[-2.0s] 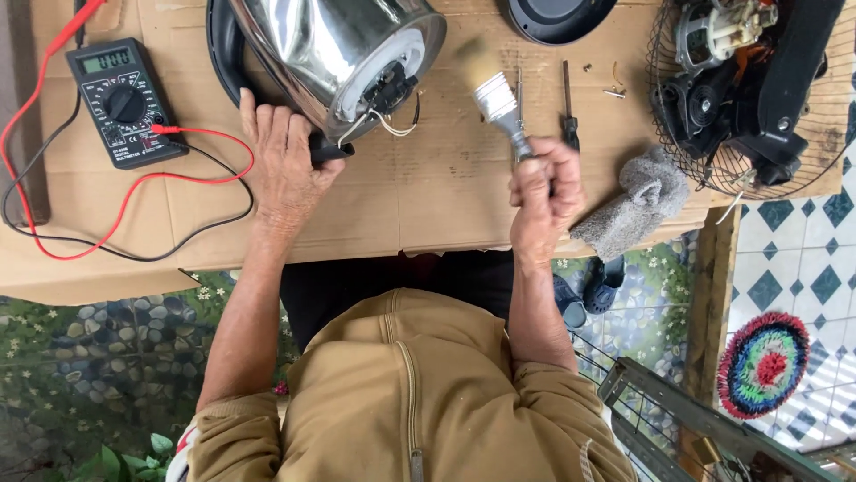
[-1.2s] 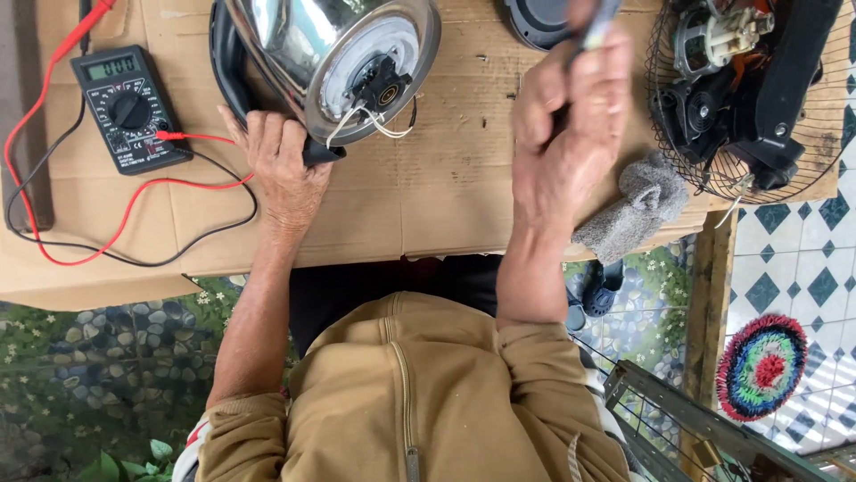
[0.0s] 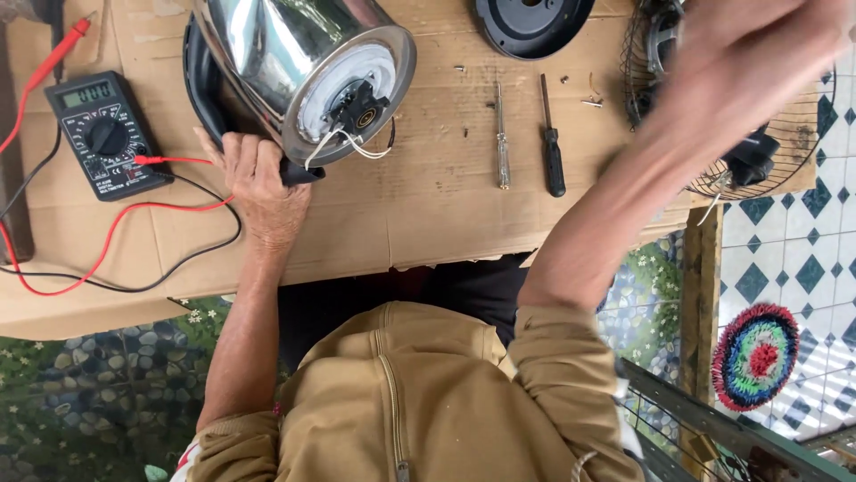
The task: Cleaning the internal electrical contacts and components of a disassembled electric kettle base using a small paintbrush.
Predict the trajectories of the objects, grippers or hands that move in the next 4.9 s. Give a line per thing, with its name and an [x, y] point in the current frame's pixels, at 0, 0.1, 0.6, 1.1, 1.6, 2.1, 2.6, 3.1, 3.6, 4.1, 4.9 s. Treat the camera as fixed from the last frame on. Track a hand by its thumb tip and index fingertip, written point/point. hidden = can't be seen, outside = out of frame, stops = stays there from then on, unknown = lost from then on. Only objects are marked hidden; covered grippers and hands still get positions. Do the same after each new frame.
stainless steel electric kettle with black handle: [301, 75] [302, 75] [299, 77] [308, 79] [307, 76] [308, 79] [303, 79] [312, 84] [315, 87] stops
small paintbrush with black handle: [652, 22] [660, 20] [810, 141] [546, 82] [338, 119] [406, 91] [468, 66] [301, 101] [370, 153] [370, 157] [465, 101]
left hand: [304, 145]/[283, 157] [307, 147]/[281, 160] [314, 144]/[278, 165] [303, 128]/[269, 152] [302, 136]/[269, 147] [303, 144]/[271, 137] stops
right hand: outside [617, 49]/[605, 27] [780, 154]/[777, 129] [559, 141]/[517, 135] [399, 136]/[404, 125] unknown

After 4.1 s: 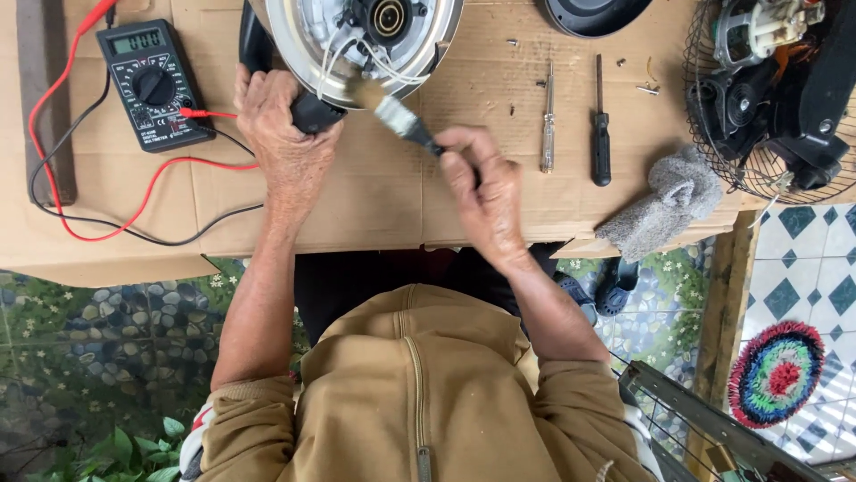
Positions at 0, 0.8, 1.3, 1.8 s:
small paintbrush with black handle: [408, 126] [517, 72] [482, 44] [485, 30]
left hand: [342, 104]/[312, 90] [345, 103]/[311, 94] [350, 107]/[317, 96] [355, 110]/[318, 110]
right hand: [445, 159]/[440, 139] [546, 115]/[546, 99] [520, 68]/[519, 49] [534, 52]/[518, 37]

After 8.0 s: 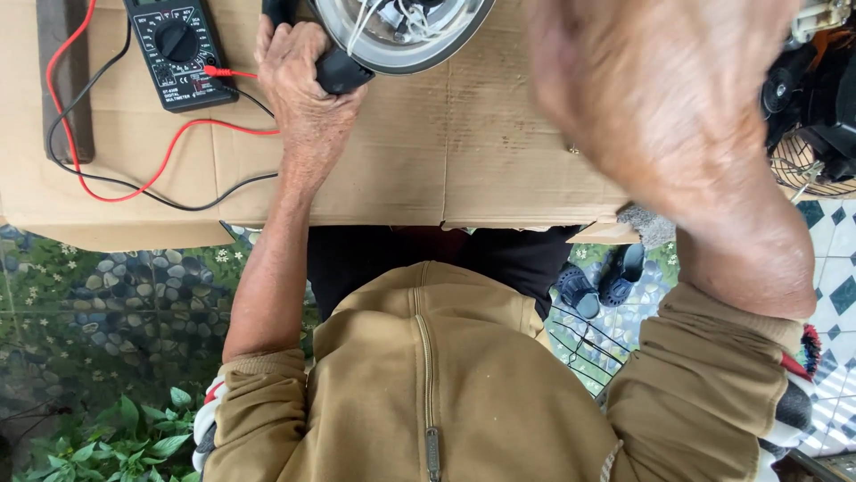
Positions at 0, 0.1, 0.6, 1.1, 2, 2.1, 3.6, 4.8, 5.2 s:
stainless steel electric kettle with black handle: [391, 29] [382, 30] [370, 46] [383, 57] [379, 29] [369, 29] [379, 9] [384, 10] [377, 16]
small paintbrush with black handle: hidden hidden hidden hidden hidden hidden [590, 11] [590, 48] outside
left hand: [365, 64]/[336, 58] [365, 64]/[337, 57] [370, 67]/[341, 57] [376, 63]/[342, 69] [375, 67]/[341, 69] [370, 73]/[337, 64] stops
right hand: outside outside [434, 14]/[413, 2] [495, 19]/[483, 13] [496, 69]/[474, 53] [508, 71]/[486, 55] [598, 62]/[614, 43] [615, 83]/[621, 64] outside

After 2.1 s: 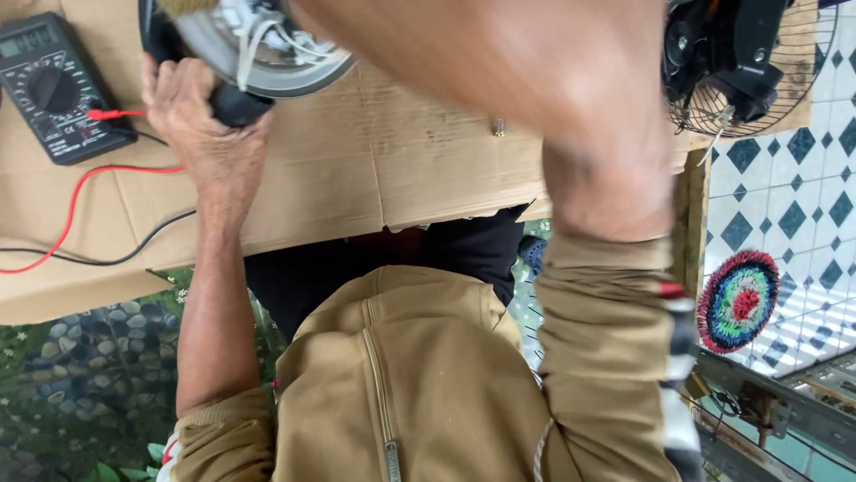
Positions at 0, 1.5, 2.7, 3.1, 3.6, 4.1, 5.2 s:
stainless steel electric kettle with black handle: [254, 48] [257, 27] [263, 26] [258, 34] [260, 29] [259, 28] [237, 32]
small paintbrush with black handle: hidden outside [471, 35] outside outside outside hidden
left hand: [269, 94]/[229, 91] [269, 105]/[229, 73] [270, 100]/[230, 85] stops
right hand: [370, 79]/[344, 66] [482, 47]/[492, 25] [504, 65]/[504, 46] outside [452, 15]/outside outside unknown

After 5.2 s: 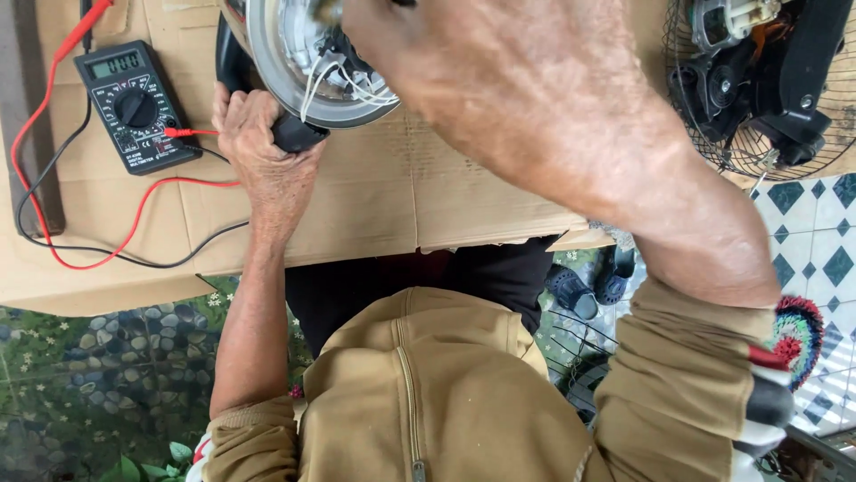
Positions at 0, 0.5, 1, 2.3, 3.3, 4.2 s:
stainless steel electric kettle with black handle: [305, 60] [302, 64] [332, 53] [334, 53] [333, 51] [339, 54]
small paintbrush with black handle: hidden hidden hidden [437, 118] [371, 106] [540, 78]
left hand: [326, 124]/[297, 109] [323, 123]/[294, 106] [325, 121]/[295, 102] [340, 109]/[308, 105] stops

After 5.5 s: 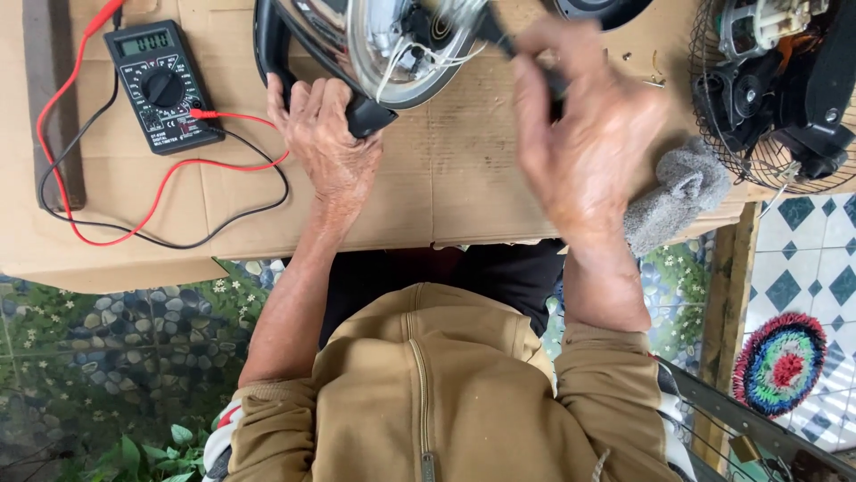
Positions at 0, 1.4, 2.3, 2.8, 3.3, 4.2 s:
small paintbrush with black handle: [484, 23] hidden hidden [540, 24] [447, 135] [522, 64]

